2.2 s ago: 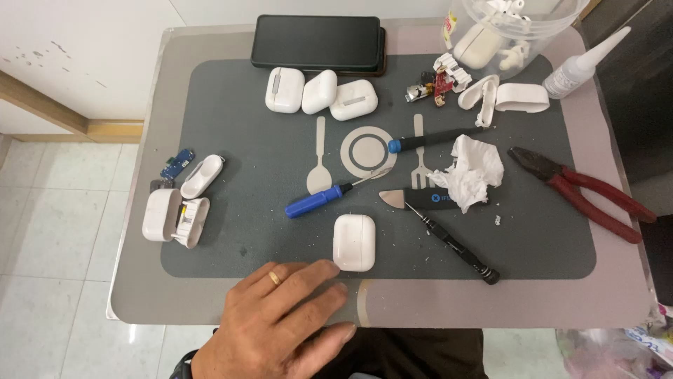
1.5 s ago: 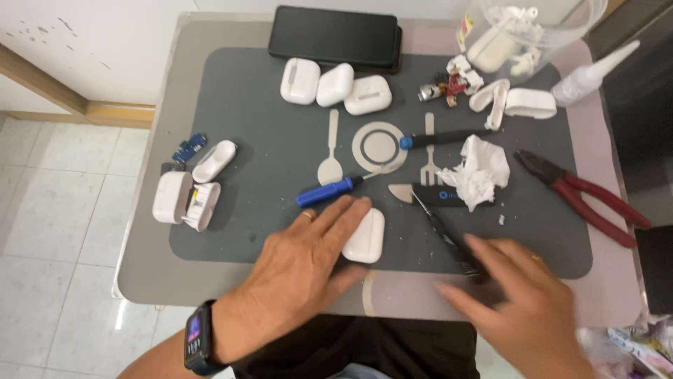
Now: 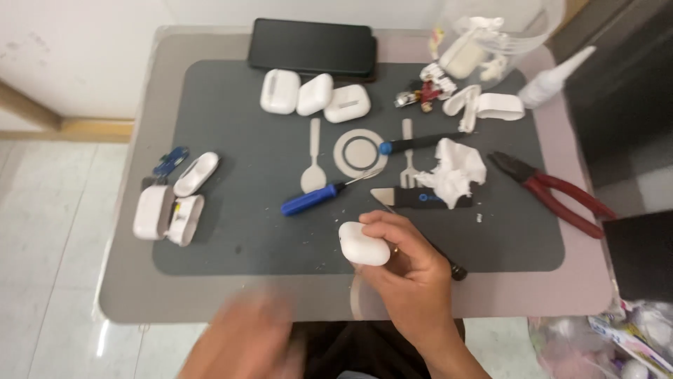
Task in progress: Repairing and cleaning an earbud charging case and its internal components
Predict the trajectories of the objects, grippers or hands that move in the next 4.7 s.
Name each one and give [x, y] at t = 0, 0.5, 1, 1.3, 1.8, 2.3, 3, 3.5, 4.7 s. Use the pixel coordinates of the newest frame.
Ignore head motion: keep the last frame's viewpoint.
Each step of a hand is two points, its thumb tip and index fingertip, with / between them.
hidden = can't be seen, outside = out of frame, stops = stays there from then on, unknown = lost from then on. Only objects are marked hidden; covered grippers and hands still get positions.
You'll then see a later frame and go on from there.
white earbud case outer shell: [363, 245] [339, 249] [355, 238] [343, 255] [341, 260] [315, 249] [306, 253] [299, 241] [284, 240]
earbud case inner assembly with battery: hidden hidden hidden hidden [347, 256] [320, 246] [311, 248] [306, 237] [291, 236]
white earbud case lid: [372, 251] [346, 254] [375, 234] [359, 249] [364, 248] [339, 242] [330, 238] [324, 226] [311, 227]
black pry tool with metal blade: [420, 197] [420, 197] [420, 197] [420, 197] [420, 197] [420, 197] [408, 180] [458, 154] [380, 263]
crumpled white tissue: [455, 171] [455, 171] [455, 171] [455, 171] [455, 171] [455, 171] [460, 141] [460, 127] [462, 151]
right hand: [353, 260]/[361, 235] [330, 274]/[349, 233] [366, 257]/[365, 236] [352, 268]/[375, 200] [378, 264]/[395, 212] [401, 279]/[405, 249] [432, 196]/[422, 172] [479, 163]/[459, 140] [372, 274]/[383, 236]

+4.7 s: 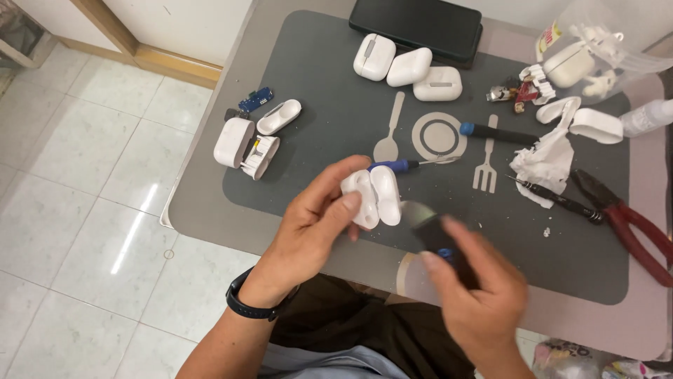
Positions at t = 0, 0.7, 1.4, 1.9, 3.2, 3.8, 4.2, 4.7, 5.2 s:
white earbud case outer shell: [357, 200] [362, 207] [383, 217] [400, 214] [367, 217] [343, 211] [342, 205] [325, 201] [351, 211]
earbud case inner assembly with battery: [364, 199] [368, 205] hidden hidden [402, 216] [402, 216] [405, 217] stops
white earbud case lid: [386, 195] [390, 195] [407, 205] [422, 208] [417, 215] [417, 215] [422, 218] stops
black pry tool with metal blade: [442, 248] [407, 246] [418, 253] [435, 256] [500, 215] [513, 227] stops
crumpled white tissue: [546, 161] [546, 161] [546, 161] [546, 161] [546, 161] [546, 161] [546, 161] [546, 161] [635, 100]
left hand: [355, 197]/[368, 163] [355, 197]/[374, 174] [383, 207]/[395, 184] [412, 216]/[403, 185] [368, 200]/[377, 181] [344, 246]/[359, 179] [345, 241]/[352, 174] [331, 239]/[329, 165] [310, 184]/[380, 179]
right hand: [426, 259]/[449, 224] [400, 259]/[413, 233] [411, 266]/[420, 268] [429, 264]/[436, 249] [494, 210]/[513, 205] [402, 248]/[404, 190] [402, 240]/[406, 191] [545, 200]/[545, 241] [627, 113]/[625, 138]

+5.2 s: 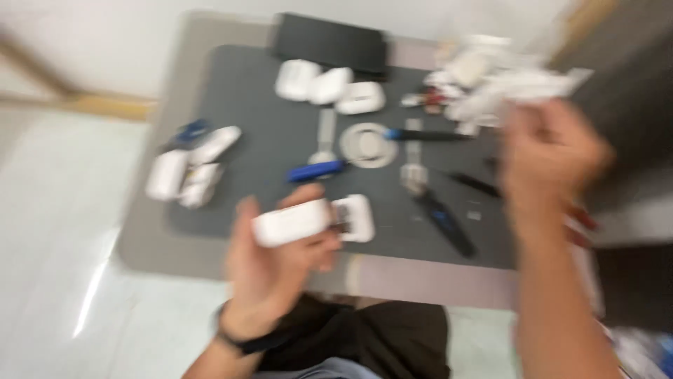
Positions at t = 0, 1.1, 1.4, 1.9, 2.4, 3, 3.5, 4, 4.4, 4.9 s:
white earbud case outer shell: [292, 223] [298, 226] [273, 233] [287, 236] [304, 215] [302, 220] [307, 235] [293, 212] [291, 204] [296, 206]
crumpled white tissue: [515, 93] [356, 168] [327, 241] [296, 280] [310, 246] [374, 207] [321, 203] [320, 185] [310, 177] [318, 200]
left hand: [248, 204]/[316, 190] [310, 253]/[293, 178] [282, 274]/[286, 194] [305, 259]/[306, 209] [285, 203]/[304, 195] [283, 189]/[305, 191] [287, 194]/[304, 198] [283, 174]/[298, 175] [280, 169]/[290, 166] [290, 183]/[295, 171]
right hand: [513, 104]/[515, 125] [365, 171]/[368, 178] [361, 245]/[337, 241] [304, 268]/[319, 283] [319, 240]/[315, 273] [383, 219]/[369, 251] [308, 210]/[332, 257] [324, 196]/[331, 220] [317, 185]/[325, 201] [301, 202]/[292, 227]

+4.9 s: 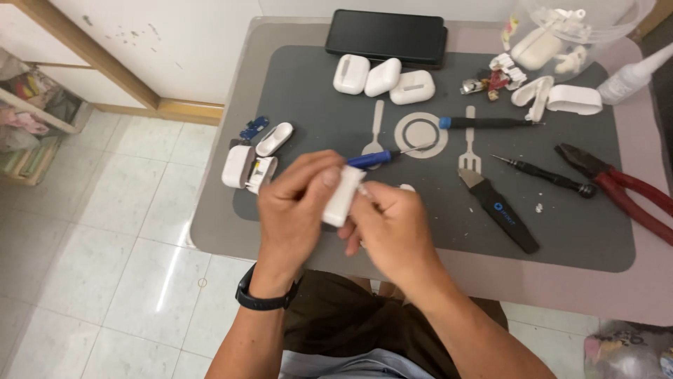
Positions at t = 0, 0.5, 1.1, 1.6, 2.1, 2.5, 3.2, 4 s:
white earbud case outer shell: [343, 196] [325, 212] [336, 207] [329, 208] [318, 199] [324, 185] [315, 193] [322, 193]
crumpled white tissue: [364, 191] [341, 201] [349, 179] [356, 169] [321, 190] [337, 165] [556, 185] [641, 215]
left hand: [337, 174]/[342, 162] [342, 235]/[338, 176] [347, 229]/[344, 190] [338, 214]/[329, 173] [340, 222]/[339, 195] [327, 191]/[315, 153] [318, 196]/[285, 179] outside/[510, 18]
right hand: [348, 193]/[339, 217] [342, 220]/[330, 217] [358, 184]/[355, 183] [366, 190]/[362, 180] [330, 202]/[325, 197] [357, 176]/[346, 171] [584, 200]/[590, 184] [669, 224]/[668, 218]

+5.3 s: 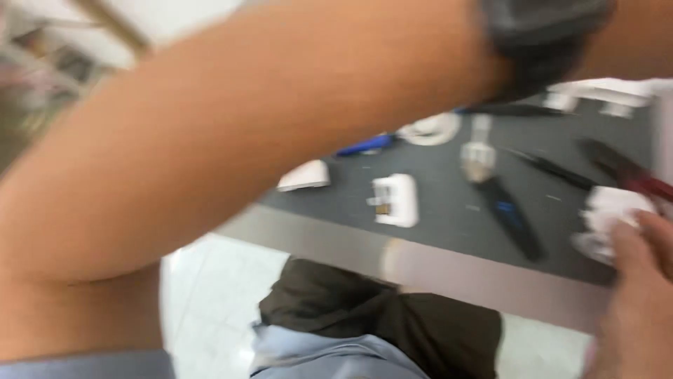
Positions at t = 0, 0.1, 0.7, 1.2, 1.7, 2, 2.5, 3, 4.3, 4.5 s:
earbud case inner assembly with battery: [388, 200] [388, 200] [388, 200] [388, 202] [385, 207] [390, 199] [399, 196] [399, 203] [350, 208] [313, 199]
white earbud case lid: [406, 200] [406, 200] [406, 200] [403, 202] [398, 198] [407, 195] [415, 195] [414, 197] [415, 193] [361, 174]
crumpled white tissue: [615, 214] [599, 211] stops
left hand: [462, 74]/[449, 78] [400, 101]/[379, 95] [315, 190]/[299, 167] [383, 231]/[388, 168] [362, 193]/[394, 199] [370, 196]/[385, 173] [379, 209]/[391, 195] [397, 228]/[397, 179] [359, 234]/[339, 179] [328, 226]/[300, 173]
right hand: [619, 230]/[637, 214] [587, 223]/[600, 207] [617, 233]/[639, 220] [407, 236]/[400, 161] [401, 219]/[406, 187] [409, 208]/[414, 178] [426, 201]/[416, 179] [410, 217]/[421, 189] [426, 201]/[419, 175] [379, 177]/[361, 162]

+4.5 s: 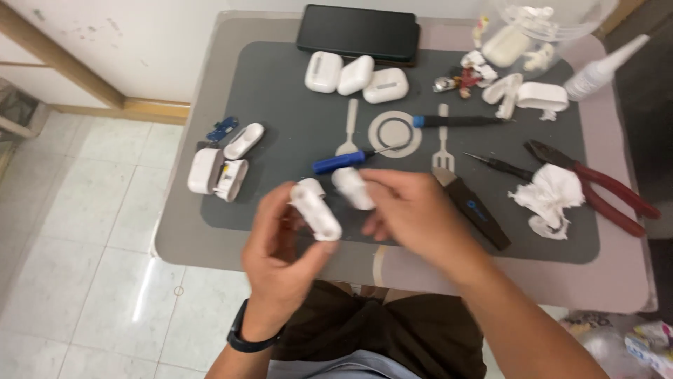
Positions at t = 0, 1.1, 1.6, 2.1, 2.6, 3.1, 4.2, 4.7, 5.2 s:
earbud case inner assembly with battery: [316, 213] [414, 228] [381, 239] [390, 240] [388, 235] [388, 240] [403, 228] [416, 226] [413, 221]
crumpled white tissue: [550, 195] [508, 227] [411, 215] [409, 216] [385, 254] [423, 248] [415, 215] [429, 220] [444, 222]
left hand: [332, 237]/[302, 190] [410, 246]/[412, 191] [390, 209]/[401, 211] [396, 205]/[405, 213] [388, 203]/[398, 219] [392, 208]/[401, 216] [395, 195]/[409, 196] [410, 222]/[419, 192] [403, 220]/[410, 189]
right hand: [370, 189]/[351, 177] [513, 241]/[520, 212] [428, 241]/[417, 234] [437, 219]/[413, 227] [391, 273]/[377, 259] [429, 257]/[419, 243] [426, 235]/[421, 229] [432, 235]/[433, 240] [443, 222]/[444, 212]

